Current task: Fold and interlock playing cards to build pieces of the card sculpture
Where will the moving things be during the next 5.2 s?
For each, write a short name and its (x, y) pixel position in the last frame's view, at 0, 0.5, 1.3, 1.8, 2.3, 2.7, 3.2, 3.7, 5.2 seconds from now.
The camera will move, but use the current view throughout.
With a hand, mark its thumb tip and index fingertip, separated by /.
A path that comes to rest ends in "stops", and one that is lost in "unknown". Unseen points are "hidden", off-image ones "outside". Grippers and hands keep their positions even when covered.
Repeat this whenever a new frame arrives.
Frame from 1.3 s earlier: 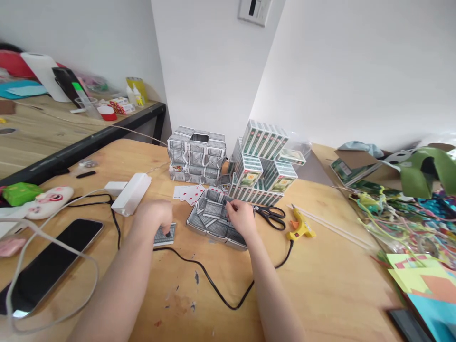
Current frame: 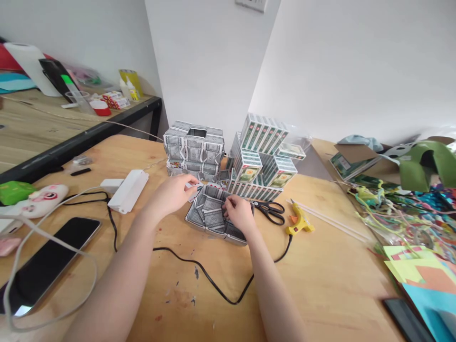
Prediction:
woven playing-card sculpture piece: (214, 216) (215, 221) (216, 224) (215, 223) (215, 222) (215, 222) (215, 225) stops
folded grey-backed card: (192, 192) (206, 201) (211, 203) (211, 202) (214, 202) (214, 204) (211, 207) (209, 207) hidden
left hand: (199, 188)/(200, 186) (198, 200)/(204, 183) (201, 215)/(215, 187) (206, 210)/(215, 187) (203, 201)/(215, 186) (202, 207)/(214, 186) (203, 214)/(210, 205) (202, 212)/(205, 204) (190, 189)/(195, 183)
right hand: (227, 202)/(223, 206) (215, 216)/(215, 203) (217, 219)/(218, 207) (219, 215)/(221, 210) (219, 212)/(223, 206) (223, 207)/(226, 202) (220, 211)/(215, 202) (222, 212)/(213, 207) (223, 206)/(215, 202)

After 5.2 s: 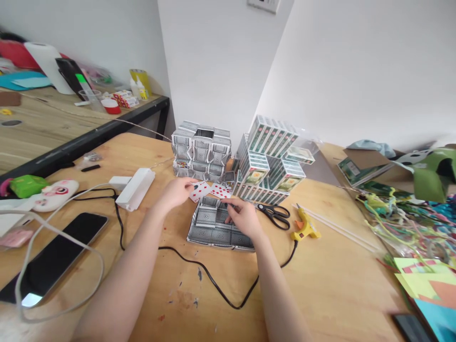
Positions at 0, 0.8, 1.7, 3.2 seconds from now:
pair of red-suit playing cards: (200, 191) (197, 185) (227, 191) (228, 195)
left hand: (195, 189)/(200, 184) (195, 187)/(192, 187) (226, 190)/(228, 190) (221, 196)/(219, 186)
right hand: (229, 208)/(220, 204) (229, 208)/(221, 202) (234, 201)/(228, 198) (235, 198)/(235, 195)

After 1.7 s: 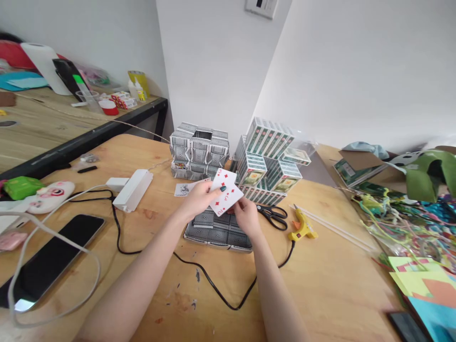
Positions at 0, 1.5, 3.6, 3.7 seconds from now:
pair of red-suit playing cards: (225, 192) (226, 196) (225, 201) (225, 201)
left hand: (224, 191)/(226, 190) (219, 197)/(217, 187) unknown

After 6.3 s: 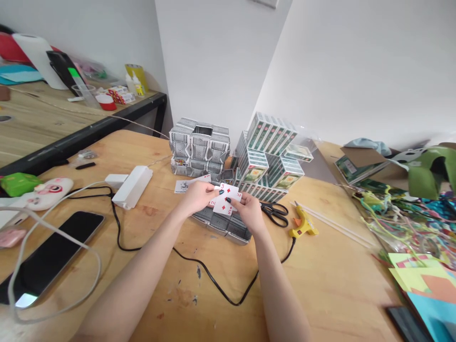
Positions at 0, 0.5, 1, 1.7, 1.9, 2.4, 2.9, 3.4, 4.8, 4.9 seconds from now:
left hand: (222, 193)/(221, 198) (219, 195)/(222, 192) (230, 197)/(227, 196) (226, 196)/(223, 198) (223, 195)/(220, 200) (222, 188)/(220, 198) (226, 189)/(219, 199) (228, 201)/(220, 202) (217, 195)/(215, 197) (217, 195)/(216, 197)
right hand: (229, 199)/(229, 197) (231, 200)/(233, 198) (231, 199)/(232, 198) (230, 200)/(234, 202) (231, 200)/(235, 200) (229, 202)/(234, 202) (233, 199)/(238, 201) (234, 197)/(238, 199) (234, 196)/(230, 192) (234, 196)/(230, 192)

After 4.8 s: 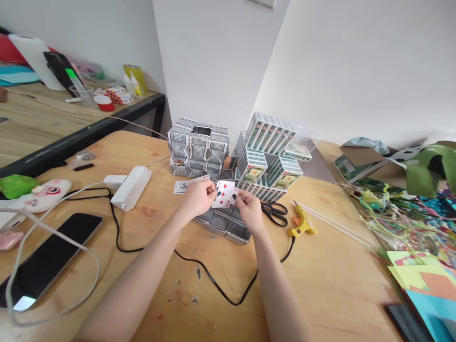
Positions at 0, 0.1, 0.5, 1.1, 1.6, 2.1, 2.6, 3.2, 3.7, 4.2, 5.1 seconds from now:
left hand: (216, 195)/(214, 197) (216, 195)/(214, 197) (224, 197)/(225, 200) (226, 202)/(224, 206) (224, 202)/(223, 208) (223, 203)/(223, 210) (218, 195)/(218, 201) (224, 197)/(223, 205) (221, 196)/(219, 201) (222, 196)/(220, 201) (223, 196)/(224, 200)
right hand: (233, 196)/(228, 192) (233, 196)/(228, 192) (235, 195)/(231, 191) (234, 197)/(232, 192) (234, 195)/(231, 196) (237, 194)/(235, 201) (231, 198)/(229, 200) (233, 197)/(230, 200) (231, 198)/(227, 205) (231, 198)/(225, 193) (234, 198)/(230, 205)

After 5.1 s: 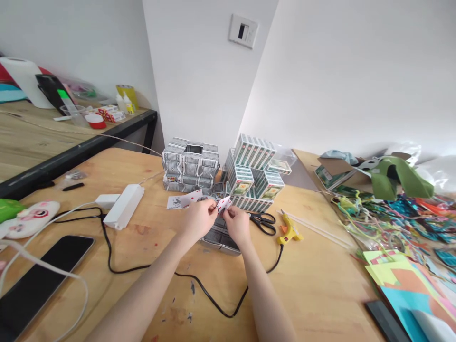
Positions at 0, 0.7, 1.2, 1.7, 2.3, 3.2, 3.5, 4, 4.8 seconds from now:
pair of red-suit playing cards: (224, 203) (216, 210) (216, 212) (216, 214) (217, 216) (217, 214) stops
left hand: (216, 210)/(217, 213) (208, 211)/(208, 213) (208, 211)/(208, 212) (207, 212)/(209, 215) (209, 212)/(211, 213) (208, 209)/(211, 203) (208, 210)/(212, 202) (207, 209)/(212, 203) (209, 206)/(210, 205)
right hand: (227, 211)/(223, 217) (222, 216)/(218, 219) (219, 215)/(221, 219) (219, 219)/(223, 213) (223, 213)/(226, 218) (223, 210)/(223, 208) stops

